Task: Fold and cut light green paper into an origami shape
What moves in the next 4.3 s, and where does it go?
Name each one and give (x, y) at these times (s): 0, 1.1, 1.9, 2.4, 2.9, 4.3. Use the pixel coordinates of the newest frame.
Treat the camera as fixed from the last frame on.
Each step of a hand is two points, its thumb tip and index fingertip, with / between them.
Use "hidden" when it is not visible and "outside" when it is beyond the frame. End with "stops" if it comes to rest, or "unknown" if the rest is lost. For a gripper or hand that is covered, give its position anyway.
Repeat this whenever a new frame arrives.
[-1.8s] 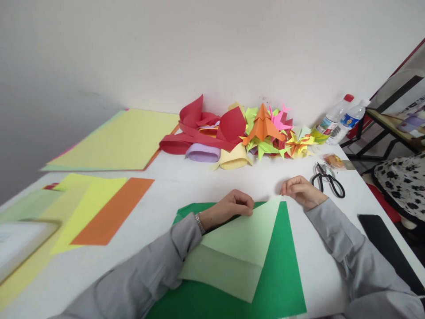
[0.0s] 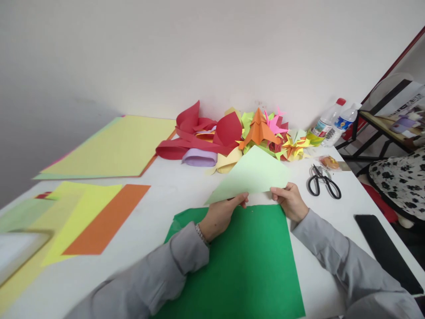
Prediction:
light green folded paper: (254, 175) (260, 185) (266, 179) (278, 173) (284, 168) (285, 167)
left hand: (247, 193)/(244, 205) (258, 201)/(251, 216) (254, 199)/(246, 215) (249, 193)/(239, 192) (243, 188)/(233, 188) (242, 188)/(236, 184)
right hand: (271, 189)/(278, 196) (256, 202)/(256, 210) (258, 200)/(264, 212) (269, 191)/(274, 200) (275, 187)/(280, 192) (279, 184)/(283, 182)

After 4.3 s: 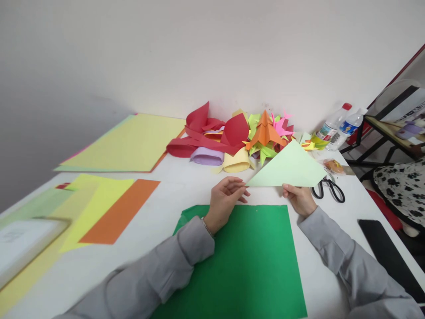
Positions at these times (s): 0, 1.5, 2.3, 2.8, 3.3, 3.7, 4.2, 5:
light green folded paper: (290, 168) (290, 166) (265, 176) (261, 177) (260, 177) (262, 176) (265, 176) (271, 176)
left hand: (249, 187)/(242, 183) (249, 188)/(244, 181) (267, 208)/(260, 211) (264, 208)/(257, 211) (264, 207)/(256, 213) (265, 205)/(257, 213) (267, 207)/(258, 212) (267, 206)/(260, 209)
right hand: (283, 185)/(287, 183) (281, 184)/(283, 187) (264, 208)/(265, 206) (286, 178)/(290, 179) (292, 175)/(290, 181) (271, 190)/(274, 197) (289, 175)/(289, 184) (266, 200)/(272, 203)

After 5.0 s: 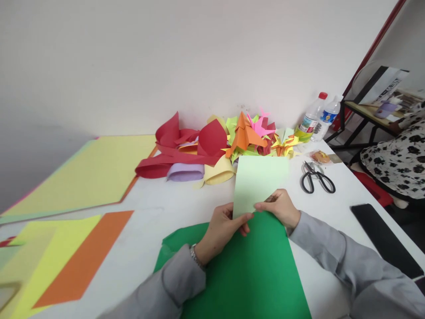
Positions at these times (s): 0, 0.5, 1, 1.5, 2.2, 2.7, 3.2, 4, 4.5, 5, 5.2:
light green folded paper: (256, 181) (255, 177) (255, 182) (255, 183) (254, 181) (252, 183) (252, 178) (262, 176) (273, 166) (272, 163) (273, 163)
left hand: (256, 214)/(250, 218) (255, 214)/(249, 217) (256, 217)/(251, 219) (256, 218)/(250, 219) (255, 218)/(248, 220) (253, 215)/(247, 218) (255, 214)/(252, 211) (254, 213)/(249, 211) (249, 208)/(242, 207) (249, 208)/(245, 206) (245, 207)/(245, 204)
right hand: (254, 208)/(261, 209) (257, 205)/(260, 203) (252, 216)/(260, 217) (261, 206)/(265, 206) (280, 181)/(282, 172) (288, 169)/(288, 170) (254, 202)/(262, 209) (257, 203)/(264, 212) (268, 187)/(274, 197) (275, 180)/(282, 190) (276, 179)/(283, 188)

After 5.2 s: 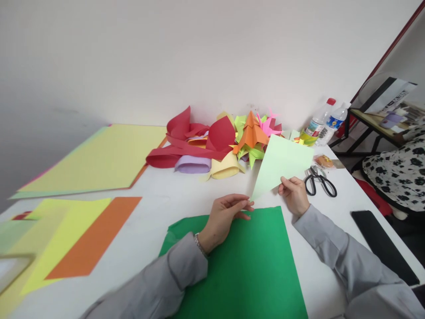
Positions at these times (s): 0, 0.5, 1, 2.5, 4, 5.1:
light green folded paper: (280, 162) (269, 171) (251, 203) (247, 222) (270, 195) (260, 185)
left hand: (250, 202)/(249, 200) (251, 200)/(251, 201) (249, 201)/(251, 199) (246, 202)/(250, 195) (247, 212)/(251, 188) (248, 200)/(248, 192)
right hand: (281, 178)/(287, 188) (274, 186)/(281, 196) (272, 188)/(272, 195) (273, 194)/(272, 191) (275, 200)/(269, 179) (261, 200)/(266, 185)

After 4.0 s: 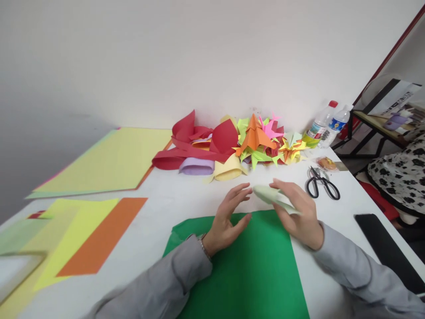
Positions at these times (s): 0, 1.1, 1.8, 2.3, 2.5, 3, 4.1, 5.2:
light green folded paper: (272, 197) (262, 187) (266, 186) (264, 190) (265, 192) (265, 208) (270, 200) (264, 197)
left hand: (249, 214)/(253, 190) (250, 202)/(250, 194) (253, 205)/(254, 203) (250, 201)/(242, 197) (249, 204)/(238, 200) (247, 215)/(253, 209) (254, 216)/(258, 208) (244, 217)/(254, 213)
right hand: (277, 202)/(271, 181) (263, 202)/(268, 187) (268, 196)/(271, 187) (265, 200)/(266, 192) (267, 200)/(267, 192) (274, 208)/(274, 202) (271, 203)/(272, 199) (265, 200)/(251, 207)

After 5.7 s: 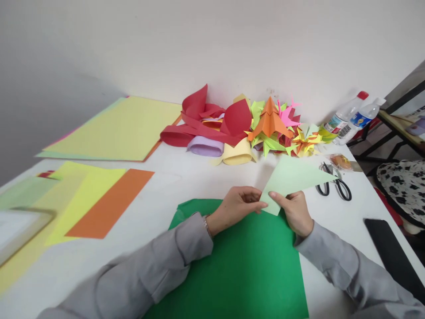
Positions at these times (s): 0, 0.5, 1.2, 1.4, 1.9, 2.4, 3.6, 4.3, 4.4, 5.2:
light green folded paper: (290, 178) (286, 177) (291, 176) (290, 177) (290, 176) (289, 176) (290, 175) (286, 179) (285, 179) (281, 194)
left hand: (269, 203)/(264, 200) (267, 203)/(261, 202) (267, 198)/(263, 197) (268, 206)/(260, 202) (267, 197)/(260, 204) (267, 199)/(256, 208) (269, 202)/(262, 201) (270, 203)/(259, 205) (269, 203)/(259, 206) (266, 202)/(257, 209)
right hand: (270, 193)/(269, 190) (267, 195)/(275, 206) (270, 191)/(284, 207) (269, 193)/(288, 207) (270, 193)/(288, 207) (270, 192)/(289, 205) (271, 191)/(289, 204) (266, 197)/(289, 209) (268, 196)/(289, 208) (267, 202)/(264, 201)

